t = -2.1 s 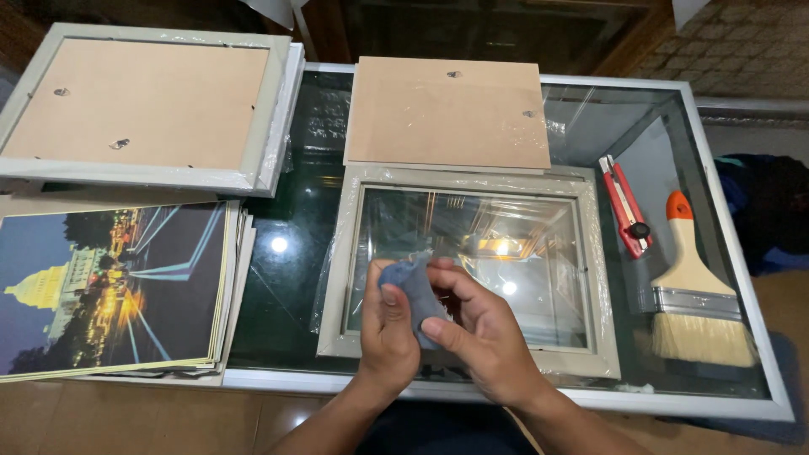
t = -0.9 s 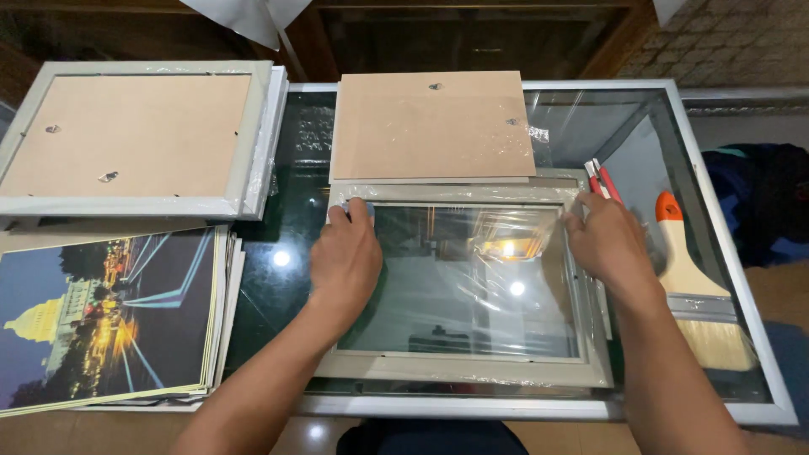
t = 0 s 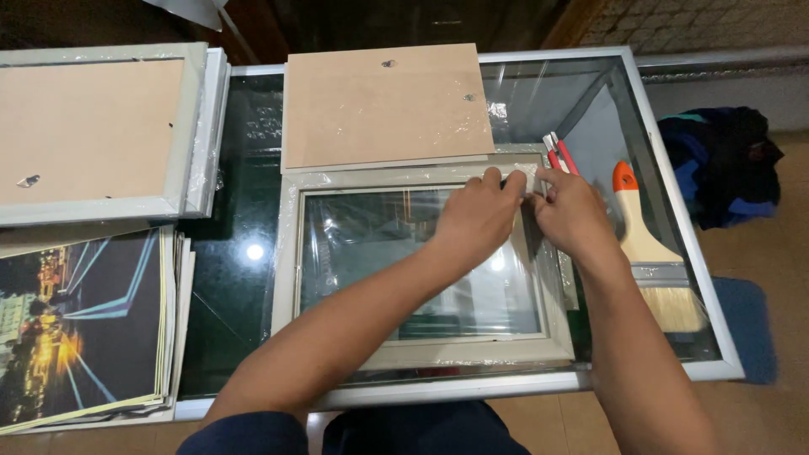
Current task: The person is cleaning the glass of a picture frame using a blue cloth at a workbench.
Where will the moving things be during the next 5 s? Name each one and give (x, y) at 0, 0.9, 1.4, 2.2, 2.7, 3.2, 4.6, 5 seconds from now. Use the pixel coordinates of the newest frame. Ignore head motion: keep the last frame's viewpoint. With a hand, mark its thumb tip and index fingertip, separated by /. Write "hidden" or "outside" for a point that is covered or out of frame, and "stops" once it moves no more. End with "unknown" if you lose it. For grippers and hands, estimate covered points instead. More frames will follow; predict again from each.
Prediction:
blue cloth: (508, 185) (415, 330) (379, 338) (407, 274) (515, 240) (375, 244) (377, 296) (421, 201)
left hand: (512, 201)/(506, 192) (407, 341)/(413, 322) (348, 321)/(383, 297) (358, 368)/(273, 271) (355, 371)/(269, 273) (356, 370)/(272, 273) (403, 379)/(316, 283) (439, 380)/(381, 275)
right hand: (532, 201)/(535, 177) (533, 202)/(540, 185) (400, 349)/(387, 261) (408, 297)/(418, 271) (516, 248)/(533, 232) (373, 244)/(374, 225) (416, 298)/(375, 279) (445, 205)/(419, 185)

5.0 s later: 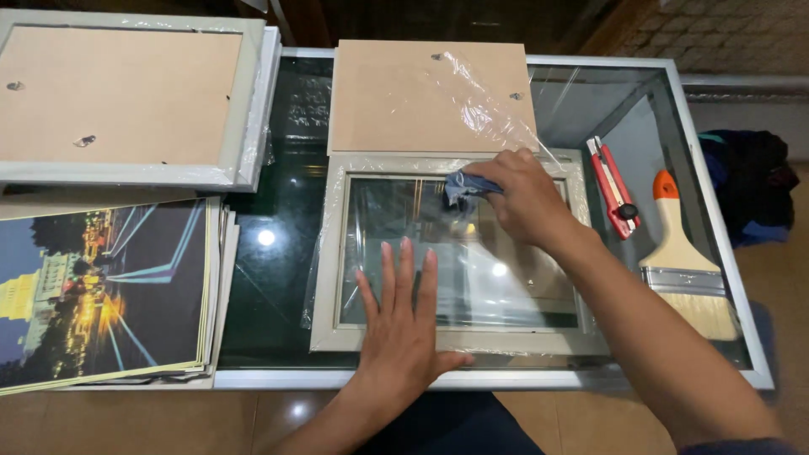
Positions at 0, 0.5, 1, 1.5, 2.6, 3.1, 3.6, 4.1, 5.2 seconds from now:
blue cloth: (466, 187) (525, 182) (534, 309) (429, 318) (517, 185) (565, 192) (566, 269) (563, 262) (383, 194)
left hand: (471, 363)/(430, 255) (512, 382)/(499, 261) (533, 377)/(487, 257) (435, 338)/(429, 294) (519, 203)/(503, 198) (549, 202)/(542, 192) (547, 274)/(547, 263) (554, 256)/(542, 234) (385, 361)/(319, 250)
right hand: (490, 193)/(466, 171) (547, 187)/(526, 163) (546, 319)/(525, 283) (446, 326)/(456, 256) (576, 211)/(580, 193) (575, 210)/(580, 189) (573, 212)/(579, 191) (589, 253)/(575, 194) (390, 211)/(406, 204)

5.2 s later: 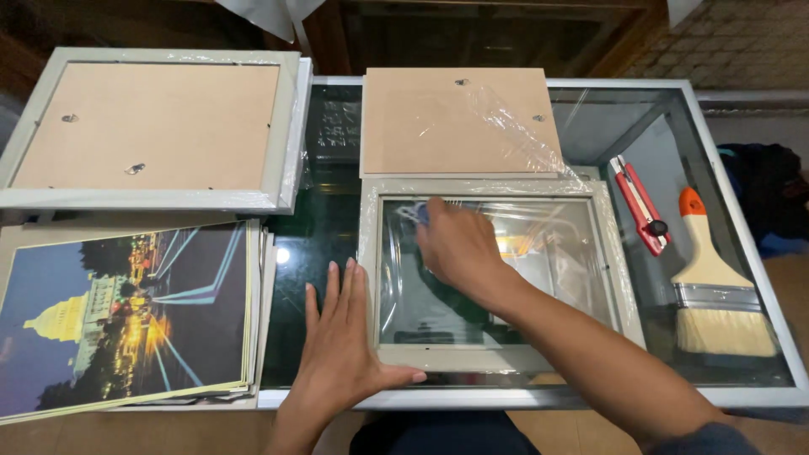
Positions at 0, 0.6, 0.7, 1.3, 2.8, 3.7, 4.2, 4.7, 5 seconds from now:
blue cloth: (417, 214) (400, 335) (482, 296) (398, 279) (393, 211) (450, 310) (474, 340) (435, 305) (388, 233)
left hand: (423, 378)/(359, 268) (420, 355)/(358, 262) (419, 350)/(357, 260) (409, 358)/(354, 266) (421, 357)/(360, 267) (460, 320)/(439, 288) (452, 326)/(463, 303) (420, 294)/(419, 276) (387, 216)/(367, 207)
right hand: (425, 230)/(439, 222) (419, 345)/(394, 320) (494, 308)/(484, 274) (408, 302)/(416, 289) (405, 225)/(402, 208) (517, 343)/(522, 310) (508, 323)/(503, 326) (465, 318)/(467, 302) (598, 211)/(608, 186)

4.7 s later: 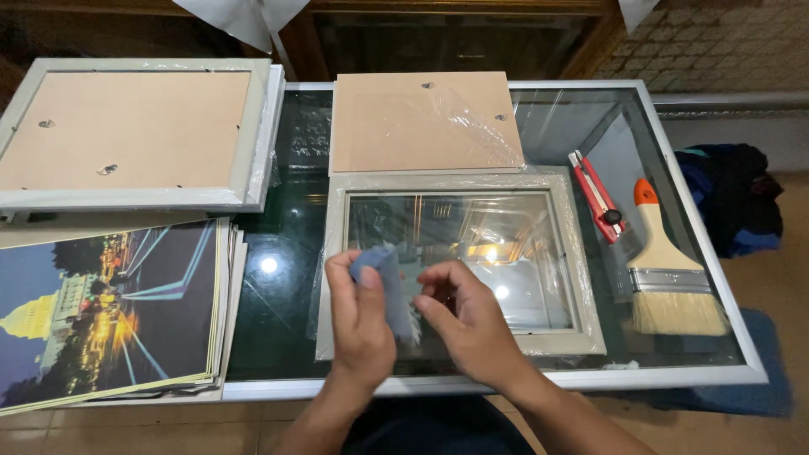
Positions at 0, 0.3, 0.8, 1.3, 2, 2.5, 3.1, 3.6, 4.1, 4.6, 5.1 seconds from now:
blue cloth: (386, 286) (350, 225) (373, 201) (439, 201) (507, 247) (560, 282) (414, 310) (444, 304) (551, 240) (378, 256) (421, 215)
left hand: (367, 274)/(372, 261) (347, 209)/(329, 202) (374, 206)/(361, 207) (441, 207)/(426, 207) (538, 214)/(534, 200) (552, 294)/(554, 280) (404, 320)/(415, 306) (422, 284)/(431, 282) (396, 375)/(329, 263) (396, 369)/(326, 262) (403, 374)/(330, 263)
right hand: (418, 300)/(420, 285) (549, 201)/(557, 178) (554, 197)/(563, 183) (555, 197)/(561, 182) (558, 201)/(554, 185) (560, 199)/(563, 176) (559, 206)/(559, 182) (455, 318)/(425, 272) (546, 246)/(568, 222) (372, 258)/(373, 247) (424, 227)/(436, 217)

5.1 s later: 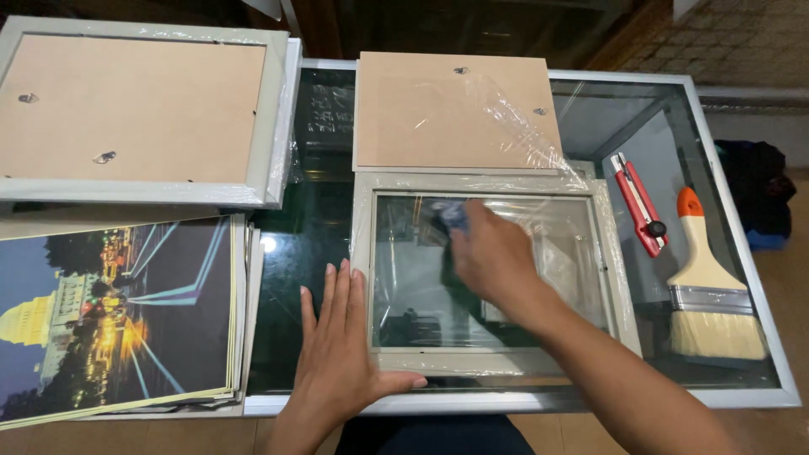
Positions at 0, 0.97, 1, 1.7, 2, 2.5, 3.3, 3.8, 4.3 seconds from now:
blue cloth: (453, 217) (441, 229) (441, 247) (496, 279) (522, 234) (545, 313) (566, 385) (437, 277) (404, 195)
grey picture frame with glass pane: (492, 273) (492, 273) (492, 273) (492, 273) (492, 273) (492, 273) (492, 273) (492, 273) (470, 269)
left hand: (424, 383)/(357, 272) (454, 376)/(373, 268) (455, 373)/(368, 268) (509, 378)/(467, 265) (525, 397)/(506, 270) (538, 381)/(523, 270) (545, 365)/(544, 278) (431, 257)/(426, 246) (405, 206)/(391, 205)
right hand: (456, 232)/(468, 220) (463, 239)/(438, 217) (465, 254)/(437, 231) (521, 291)/(490, 263) (551, 242)/(521, 220) (580, 320)/(545, 293) (585, 388)/(559, 276) (532, 294)/(557, 226) (593, 217)/(596, 201)

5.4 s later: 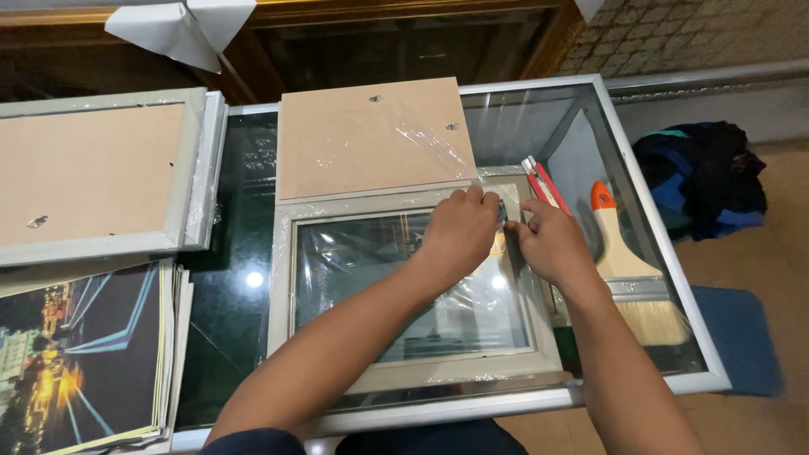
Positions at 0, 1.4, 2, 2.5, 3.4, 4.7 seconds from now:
blue cloth: (501, 212) (486, 311) (314, 311) (488, 259) (414, 235) (357, 348)
left hand: (491, 226)/(484, 209) (346, 362)/(281, 279) (346, 399)/(264, 298) (348, 399)/(265, 299) (347, 399)/(265, 300) (385, 401)/(292, 302)
right hand: (516, 228)/(519, 208) (482, 307)/(481, 301) (321, 333)/(335, 317) (482, 260)/(503, 253) (408, 238)/(425, 234) (382, 349)/(354, 338)

